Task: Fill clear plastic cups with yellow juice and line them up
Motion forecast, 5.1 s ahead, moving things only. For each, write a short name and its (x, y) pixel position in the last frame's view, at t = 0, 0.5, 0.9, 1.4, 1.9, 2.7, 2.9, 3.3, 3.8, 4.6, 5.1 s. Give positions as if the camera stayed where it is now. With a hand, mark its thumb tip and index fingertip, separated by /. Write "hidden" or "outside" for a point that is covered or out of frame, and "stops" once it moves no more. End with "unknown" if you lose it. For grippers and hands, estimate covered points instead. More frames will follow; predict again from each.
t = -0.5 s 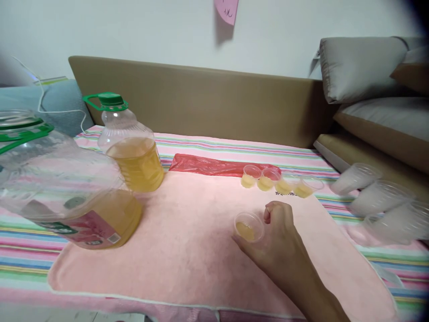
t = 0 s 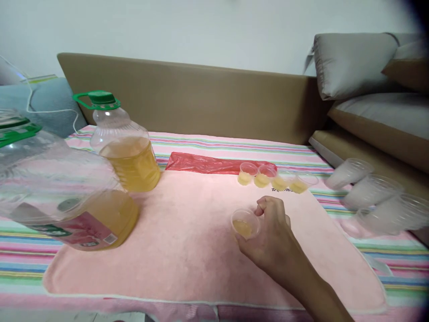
clear plastic cup: (245, 224) (244, 224) (245, 225) (243, 209) (229, 174) stops
right hand: (246, 228)/(257, 216) (235, 226)/(259, 223) (244, 226)/(258, 224) (243, 206)/(257, 192) (228, 171)/(242, 158) (226, 175)/(237, 161) (226, 175)/(238, 161) (226, 173)/(239, 161) (227, 174)/(237, 161) (225, 174)/(236, 162) (223, 173)/(235, 160)

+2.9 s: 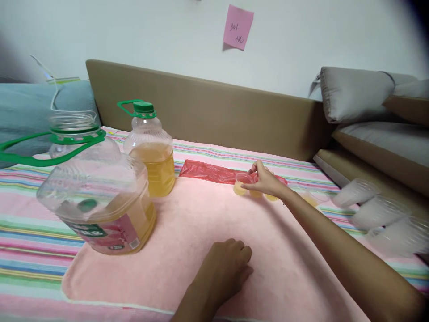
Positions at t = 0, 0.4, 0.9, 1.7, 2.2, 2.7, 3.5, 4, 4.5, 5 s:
clear plastic cup: (368, 239) (368, 239) (368, 239) (368, 239) (368, 239) (368, 239) (368, 239) (386, 245) (387, 247) (393, 245)
left hand: (247, 269)/(244, 269) (247, 269)/(244, 268) (247, 269)/(244, 268) (248, 269)/(244, 268) (248, 268)/(244, 268) (276, 295)/(274, 297) outside outside outside outside
right hand: (242, 185)/(254, 173) (242, 183)/(254, 172) (243, 184)/(253, 172) (242, 184)/(252, 173) (241, 182)/(251, 171) (336, 212)/(328, 228) (404, 245)/outside (383, 235)/(419, 248) (381, 235)/(416, 246) (389, 236)/(423, 245)

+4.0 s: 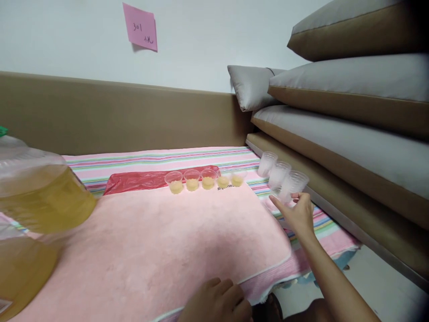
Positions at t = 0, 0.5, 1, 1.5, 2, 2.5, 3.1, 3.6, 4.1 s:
clear plastic cup: (282, 202) (282, 203) (283, 201) (248, 196) (187, 225) (185, 230) (185, 228) (184, 228) (179, 232)
left hand: (255, 314)/(239, 314) (264, 321)/(244, 320) (261, 313)/(245, 316) outside (241, 315)/(231, 317) outside outside outside outside
right hand: (272, 197)/(294, 197) (272, 197)/(293, 197) (275, 196)/(295, 195) (246, 196)/(265, 186) (181, 230)/(194, 207) (180, 237)/(192, 211) (182, 234)/(195, 208) (180, 236)/(196, 206) (222, 213)/(220, 228)

